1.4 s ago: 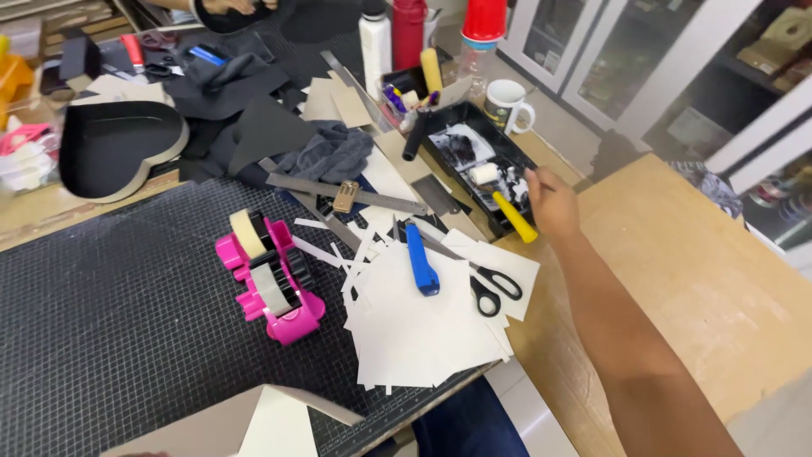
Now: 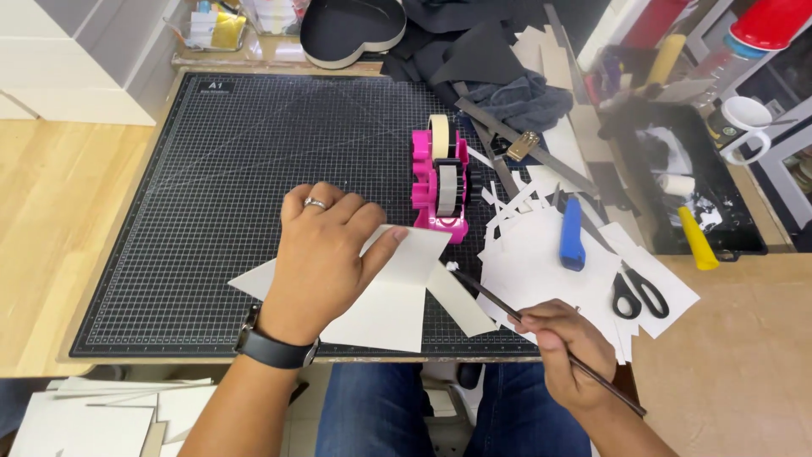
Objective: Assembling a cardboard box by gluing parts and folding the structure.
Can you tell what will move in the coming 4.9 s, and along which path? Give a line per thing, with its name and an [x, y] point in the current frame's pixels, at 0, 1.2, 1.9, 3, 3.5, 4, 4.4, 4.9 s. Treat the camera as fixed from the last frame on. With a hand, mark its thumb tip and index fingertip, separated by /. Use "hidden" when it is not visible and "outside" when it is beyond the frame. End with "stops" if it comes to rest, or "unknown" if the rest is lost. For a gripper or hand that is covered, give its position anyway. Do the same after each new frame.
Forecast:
thin dark glue brush: [546, 338] [536, 321] [595, 349] [587, 361] [621, 381] [634, 382] [600, 355] [590, 344]
right hand: [543, 332]/[527, 322] [535, 316]/[517, 310] [594, 336]/[566, 340] [583, 357]/[556, 350] [605, 374]/[579, 365] [628, 379]/[598, 372] [600, 351]/[571, 347] [592, 339]/[567, 339]

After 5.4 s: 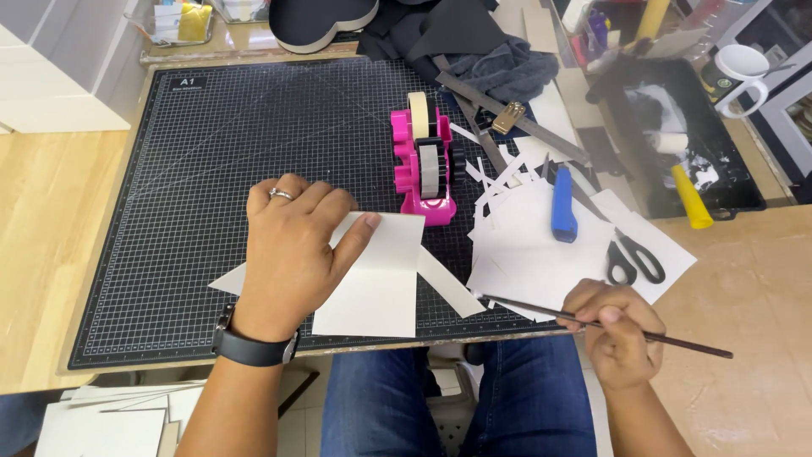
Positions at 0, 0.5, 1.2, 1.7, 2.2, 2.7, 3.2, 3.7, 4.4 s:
folded cardboard box piece: [363, 269] [363, 270] [363, 269] [372, 268] [374, 272] [373, 272] [367, 274] [347, 254] [329, 271]
thin dark glue brush: [603, 325] [560, 297] [601, 302] [773, 209] [753, 195] [708, 200] [704, 210] stops
left hand: [372, 216]/[347, 221] [374, 215]/[349, 222] [372, 216]/[346, 222] [357, 221]/[341, 217] [350, 222]/[338, 220] [349, 224]/[338, 220] [368, 226]/[345, 221] [360, 248]/[354, 236] [385, 310]/[403, 268]
right hand: [601, 310]/[575, 315] [565, 286]/[541, 289] [612, 286]/[592, 296] [791, 197]/[778, 208] [759, 185]/[753, 190] [708, 198]/[710, 192] [525, 317]/[536, 266] [428, 301]/[425, 274] [418, 315]/[417, 279]

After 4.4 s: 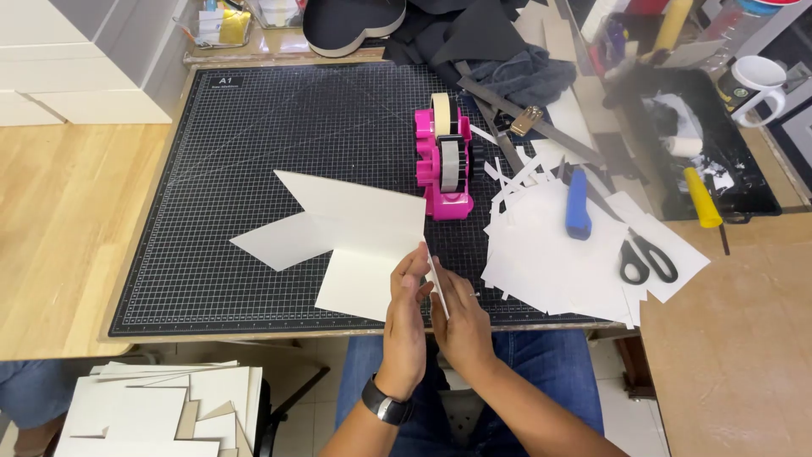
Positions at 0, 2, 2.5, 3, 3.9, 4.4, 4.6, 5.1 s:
folded cardboard box piece: [355, 248] hidden [273, 240] [369, 243] [362, 272] [347, 244] stops
dark grey cloth: [529, 77] [528, 74] [432, 49] [286, 11] [252, 181] stops
left hand: [407, 281]/[424, 248] [554, 102]/[540, 84] unknown

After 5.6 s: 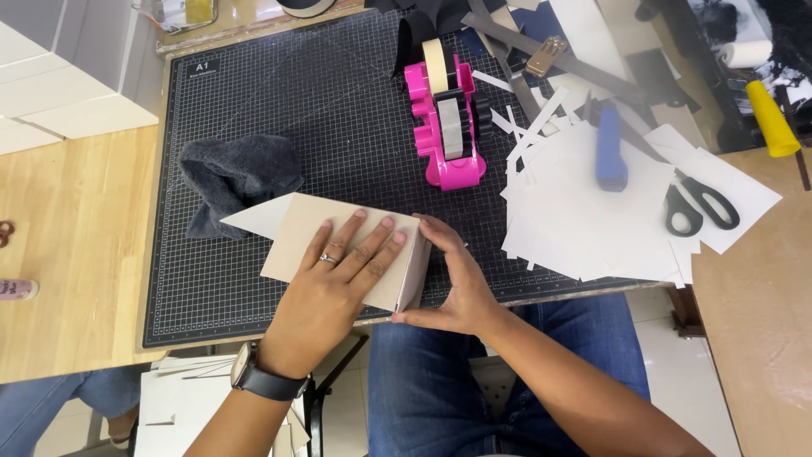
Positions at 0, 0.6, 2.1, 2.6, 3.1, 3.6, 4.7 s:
left hand: [367, 284]/[405, 237] [377, 279]/[407, 239] [383, 323]/[403, 244] [386, 322]/[402, 246] [389, 322]/[403, 246] [390, 322]/[403, 248] [392, 318]/[394, 284]
right hand: [395, 320]/[423, 223] [396, 316]/[423, 223] [400, 326]/[421, 227] [397, 317]/[421, 225] [398, 316]/[421, 226] [398, 316]/[421, 226] [397, 314]/[413, 251]

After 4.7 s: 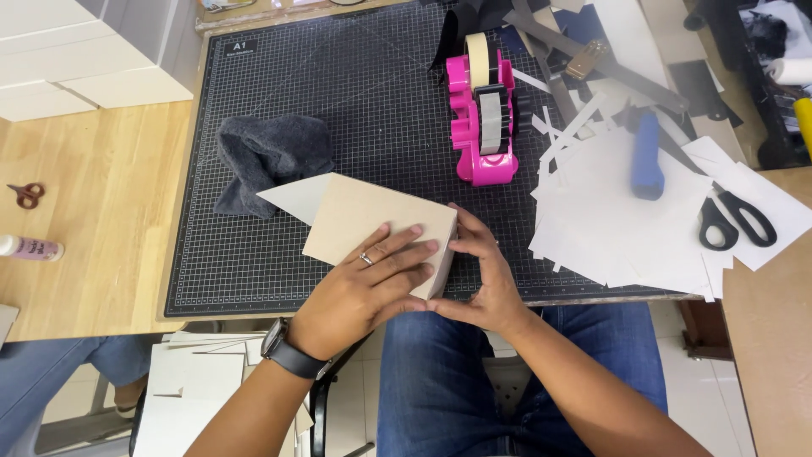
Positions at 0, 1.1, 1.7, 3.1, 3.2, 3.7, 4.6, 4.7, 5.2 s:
left hand: [426, 305]/[430, 272] [433, 300]/[427, 278] [434, 301]/[428, 279] [436, 303]/[430, 282] [437, 305]/[429, 282] [433, 304]/[425, 283] [431, 288]/[429, 277] [431, 289]/[425, 281] [434, 304]/[432, 279]
right hand: [428, 303]/[450, 241] [423, 303]/[445, 247] [424, 303]/[448, 246] [424, 303]/[463, 222] [424, 303]/[464, 220] [424, 306]/[470, 208] stops

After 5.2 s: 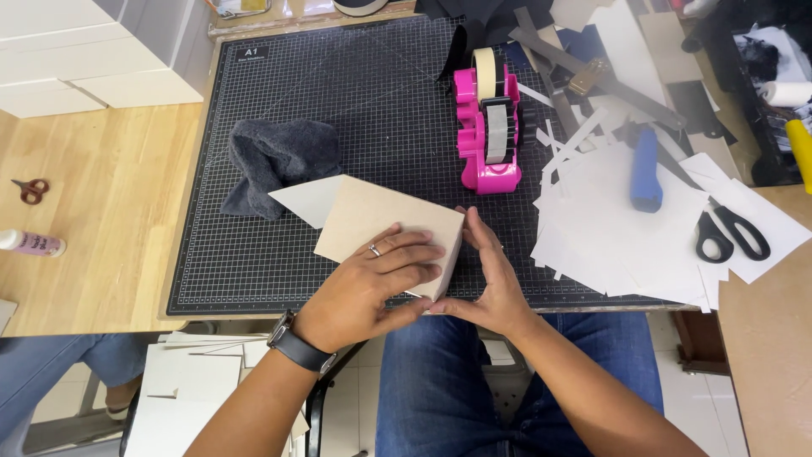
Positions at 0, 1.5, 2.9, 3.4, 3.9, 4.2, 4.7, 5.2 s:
small piece of white tape: hidden hidden [490, 99] [450, 289] [440, 287] stops
left hand: [441, 303]/[438, 279] [442, 310]/[438, 281] [423, 281]/[435, 268] [410, 268]/[430, 244] [422, 282]/[433, 243] [428, 290]/[434, 244] [435, 268]/[435, 245] [423, 300]/[448, 265]
right hand: [430, 310]/[475, 211] [430, 307]/[470, 214] [495, 98]/[505, 100] [484, 299]/[471, 296] [471, 296]/[454, 290] [470, 297]/[453, 291] [469, 296]/[454, 292] [448, 288]/[447, 292]

